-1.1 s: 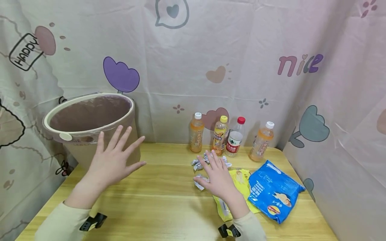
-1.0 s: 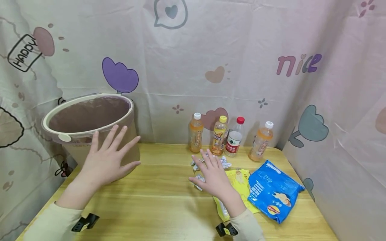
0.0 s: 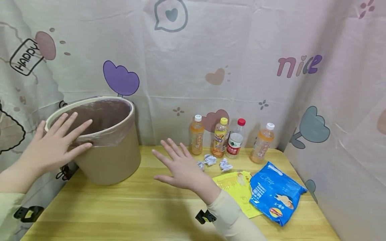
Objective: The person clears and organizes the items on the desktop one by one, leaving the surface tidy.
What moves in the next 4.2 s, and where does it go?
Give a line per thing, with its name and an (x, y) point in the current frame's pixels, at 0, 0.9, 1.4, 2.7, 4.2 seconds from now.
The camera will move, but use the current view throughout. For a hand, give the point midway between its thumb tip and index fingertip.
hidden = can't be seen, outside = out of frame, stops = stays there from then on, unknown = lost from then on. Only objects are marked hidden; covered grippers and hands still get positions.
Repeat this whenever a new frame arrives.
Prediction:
beige trash bin: (98, 140) (98, 140) (99, 139) (110, 142) (133, 148)
left hand: (83, 133) (64, 112) (60, 110) (74, 114) (102, 118)

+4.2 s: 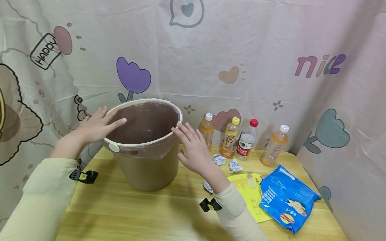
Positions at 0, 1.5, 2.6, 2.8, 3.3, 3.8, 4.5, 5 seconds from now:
beige trash bin: (145, 145) hidden (155, 146) stops
crumpled paper ball: (209, 187) (209, 187) (209, 187) (209, 187) (211, 183) (212, 184) (216, 176) (217, 167)
right hand: (172, 140) (188, 145) (206, 171) (205, 173) (204, 182) (206, 187) (211, 179) (211, 168)

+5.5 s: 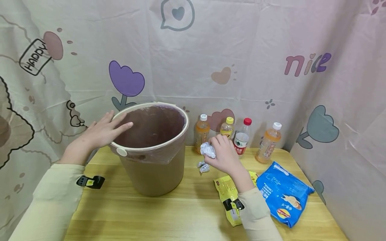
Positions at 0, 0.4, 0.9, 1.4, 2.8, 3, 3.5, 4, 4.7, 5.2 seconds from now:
crumpled paper ball: (208, 150) (205, 139) (197, 126) (180, 116) hidden hidden hidden hidden hidden hidden
right hand: (205, 151) (203, 139) (193, 125) (175, 114) (156, 105) (161, 104) (184, 109) (195, 129) (201, 150) (200, 160)

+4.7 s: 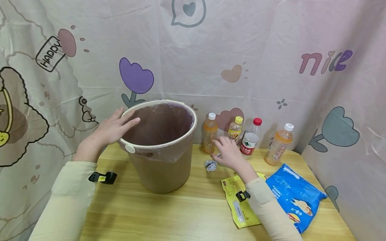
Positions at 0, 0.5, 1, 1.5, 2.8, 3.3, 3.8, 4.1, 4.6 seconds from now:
crumpled paper ball: (210, 165) (210, 165) (210, 166) (210, 166) (211, 164) (213, 161) (215, 160) (215, 159) (214, 150)
right hand: (209, 149) (207, 159) (207, 165) (209, 168) (208, 166) (209, 163) (212, 162) (213, 160) (214, 151)

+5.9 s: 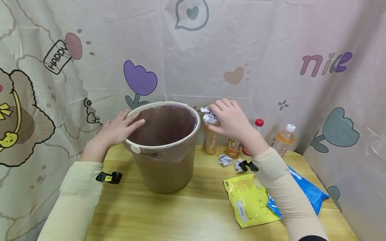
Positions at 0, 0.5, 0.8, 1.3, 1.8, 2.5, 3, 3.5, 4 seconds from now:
crumpled paper ball: (209, 117) (194, 113) (187, 112) (180, 111) (174, 111) (170, 123) hidden hidden hidden
right hand: (205, 116) (189, 112) (182, 111) (173, 109) (167, 110) (164, 111) (171, 110) (181, 112) (194, 115)

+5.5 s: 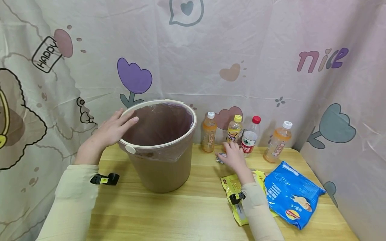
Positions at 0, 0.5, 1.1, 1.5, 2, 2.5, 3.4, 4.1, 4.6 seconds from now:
crumpled paper ball: (221, 158) (221, 158) (221, 159) (221, 160) (221, 158) (221, 156) (220, 153) (221, 147) (218, 141)
right hand: (216, 150) (219, 154) (219, 160) (219, 162) (218, 160) (218, 158) (217, 154) (218, 148) (216, 142)

